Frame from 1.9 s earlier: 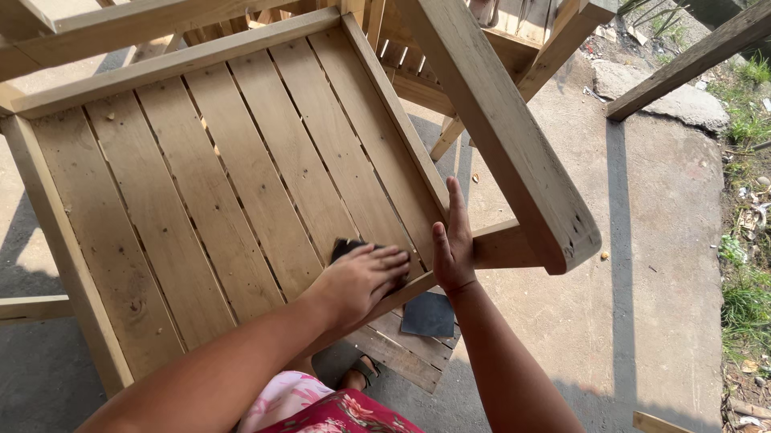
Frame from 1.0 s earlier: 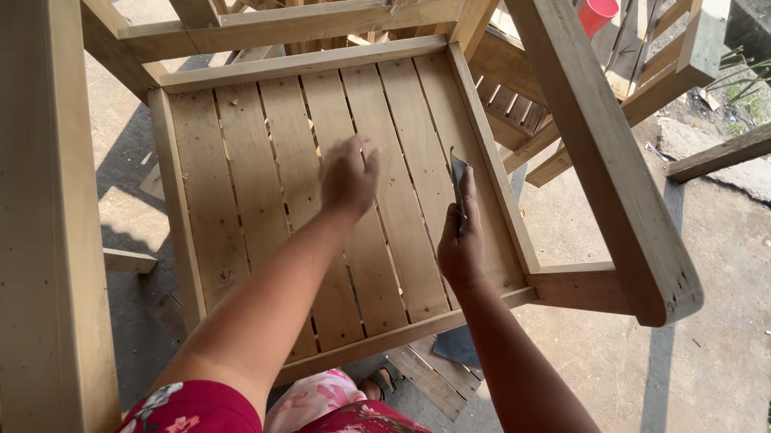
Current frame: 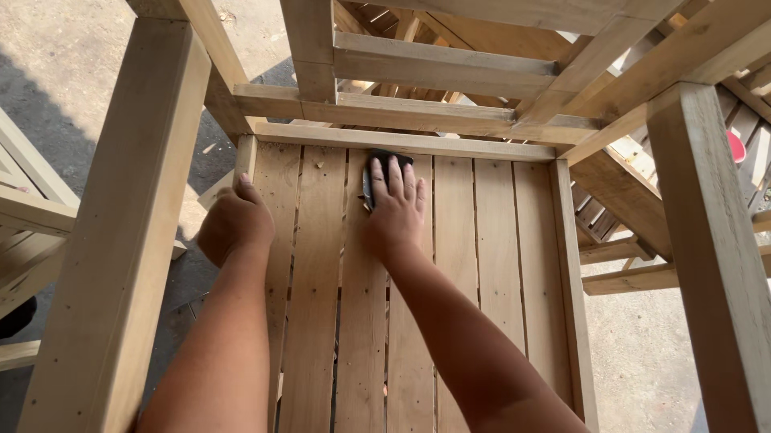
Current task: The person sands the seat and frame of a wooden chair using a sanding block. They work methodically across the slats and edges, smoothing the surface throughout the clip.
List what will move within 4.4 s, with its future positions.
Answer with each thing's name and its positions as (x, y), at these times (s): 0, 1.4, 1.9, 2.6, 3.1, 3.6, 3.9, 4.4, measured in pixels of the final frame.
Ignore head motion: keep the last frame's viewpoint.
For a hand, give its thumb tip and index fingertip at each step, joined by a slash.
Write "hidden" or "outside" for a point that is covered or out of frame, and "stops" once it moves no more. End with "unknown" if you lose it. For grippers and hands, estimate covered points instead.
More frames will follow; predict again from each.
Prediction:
black sandpaper block: (385, 177) (282, 190) (281, 197) (283, 232) (285, 268) (291, 277) (295, 173) (401, 178)
left hand: (241, 172)/(239, 203) (230, 171)/(242, 196) (190, 175)/(228, 192) (204, 168)/(224, 189) (206, 163)/(228, 191) (212, 161)/(227, 185) (217, 165)/(238, 195) (228, 170)/(236, 192)
right hand: (360, 200)/(375, 159) (279, 221)/(263, 177) (291, 234)/(258, 198) (269, 275)/(257, 218) (265, 301)/(245, 242) (296, 312)/(262, 272) (284, 204)/(272, 162) (404, 213)/(386, 175)

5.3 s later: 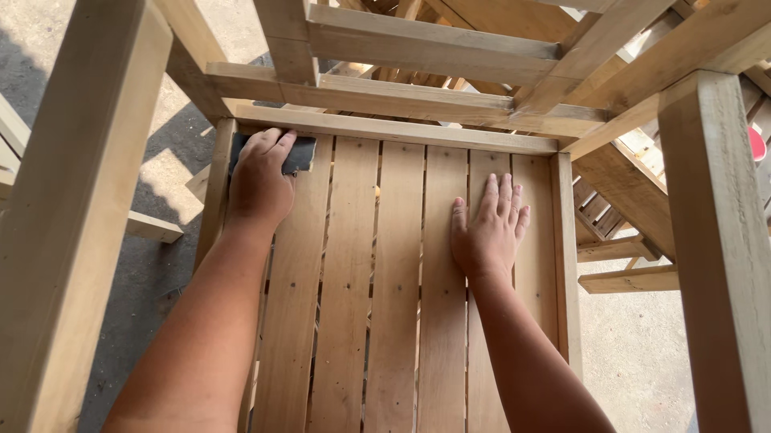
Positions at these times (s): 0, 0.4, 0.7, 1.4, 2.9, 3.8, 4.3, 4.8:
black sandpaper block: (276, 154) (399, 166) (265, 151) (399, 163) (338, 169) (266, 157) (251, 291) (268, 209)
left hand: (295, 168)/(296, 128) (422, 182)/(434, 159) (297, 157)/(293, 129) (411, 181)/(412, 151) (363, 191)/(358, 157) (292, 163)/(299, 135) (275, 309)/(278, 271) (295, 216)/(294, 187)
right hand: (461, 202)/(498, 177) (455, 203)/(493, 177) (449, 202)/(488, 176) (453, 199)/(491, 173) (456, 196)/(493, 169) (435, 222)/(460, 188) (438, 209)/(460, 175) (381, 255)/(397, 213)

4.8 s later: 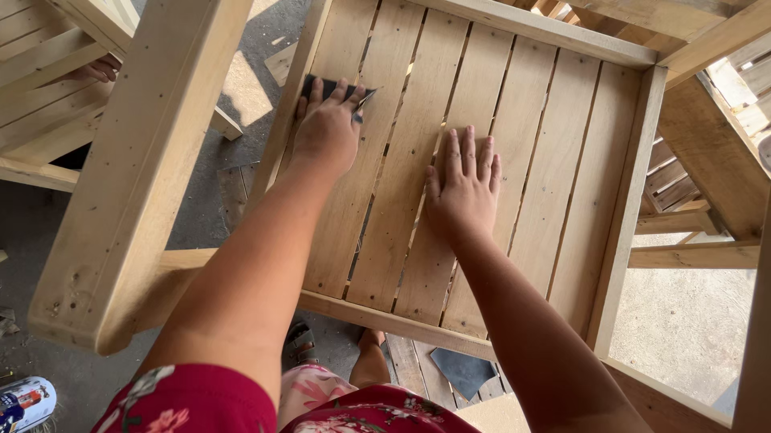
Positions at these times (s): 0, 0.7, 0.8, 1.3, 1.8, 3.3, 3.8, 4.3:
black sandpaper block: (336, 99) (352, 172) (378, 180) (330, 254) (310, 256) (429, 194) (481, 186) (369, 270)
left hand: (360, 110)/(364, 82) (325, 166)/(345, 161) (348, 169)/(365, 161) (278, 206)/(280, 185) (266, 211)/(283, 188) (367, 307)/(368, 301) (422, 286)/(439, 276) (324, 181)/(320, 165)
right hand: (433, 167)/(457, 130) (383, 216)/(381, 179) (382, 213)/(379, 176) (348, 286)/(302, 273) (337, 285)/(292, 281) (426, 232)/(406, 197) (485, 209)/(472, 176) (374, 304)/(350, 290)

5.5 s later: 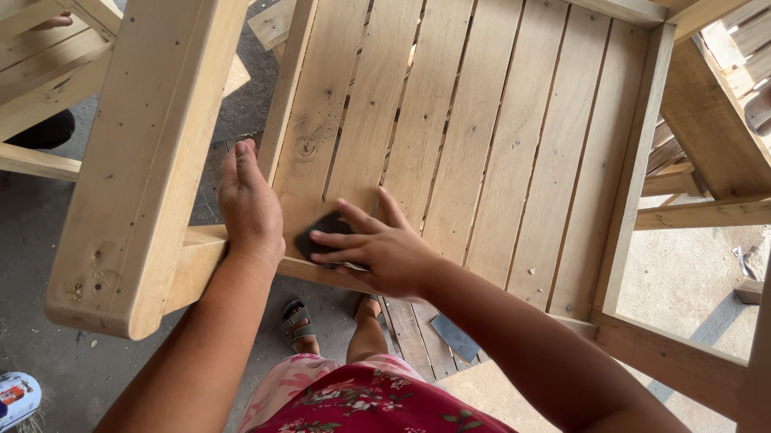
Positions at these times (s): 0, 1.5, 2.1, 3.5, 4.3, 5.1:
black sandpaper block: (329, 241) (317, 248) (292, 237) (327, 109) (320, 200) (327, 206)
left hand: (237, 146)/(251, 141) (225, 150)/(246, 146) (234, 151)/(262, 149) (223, 163)/(234, 151) (240, 162)/(248, 154) (359, 219)/(322, 170)
right hand: (337, 275)/(313, 263) (323, 286)/(294, 259) (296, 278)/(275, 255) (321, 136)/(298, 105) (325, 230)/(298, 204) (456, 129)/(460, 95)

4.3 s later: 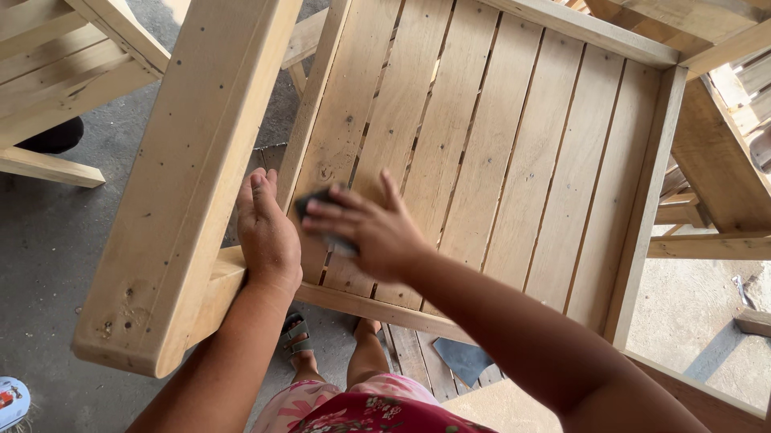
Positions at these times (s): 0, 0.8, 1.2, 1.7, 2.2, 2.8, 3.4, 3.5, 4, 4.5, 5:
black sandpaper block: (329, 219) (335, 225) (314, 180) (349, 34) (305, 188) (352, 163) (387, 78) (377, 159) (405, 64) (392, 81) (391, 85)
left hand: (253, 179)/(259, 170) (367, 238)/(332, 188) (374, 196)/(336, 143) (411, 51)/outside (361, 212)/(321, 156) (405, 191)/(376, 130) (444, 119)/(414, 52) (438, 201)/(412, 126) (423, 73)/(430, 46) (413, 107)/(407, 73) (409, 107)/(411, 71)
right hand: (333, 249)/(307, 222) (466, 154)/(471, 121) (471, 146)/(501, 113) (467, 154)/(498, 118) (459, 151)/(491, 115) (457, 150)/(489, 113) stops

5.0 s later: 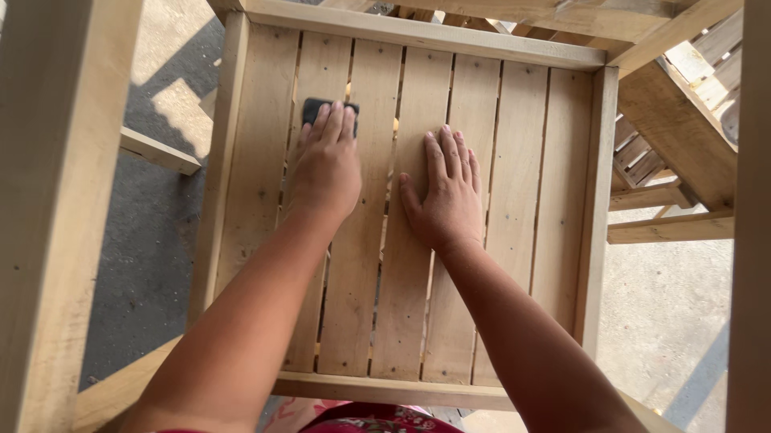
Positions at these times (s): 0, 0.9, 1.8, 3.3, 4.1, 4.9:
black sandpaper block: (329, 124) (330, 105) (337, 221) (441, 234) (402, 286) (368, 252)
left hand: (352, 143)/(347, 106) (357, 115)/(350, 89) (356, 240)/(360, 199) (443, 269)/(467, 224) (415, 321)/(439, 275) (380, 275)/(397, 234)
right hand: (404, 176)/(433, 133) (404, 178)/(434, 134) (410, 175)/(431, 136) (521, 317)/(548, 289) (492, 298)/(533, 271) (495, 280)/(528, 254)

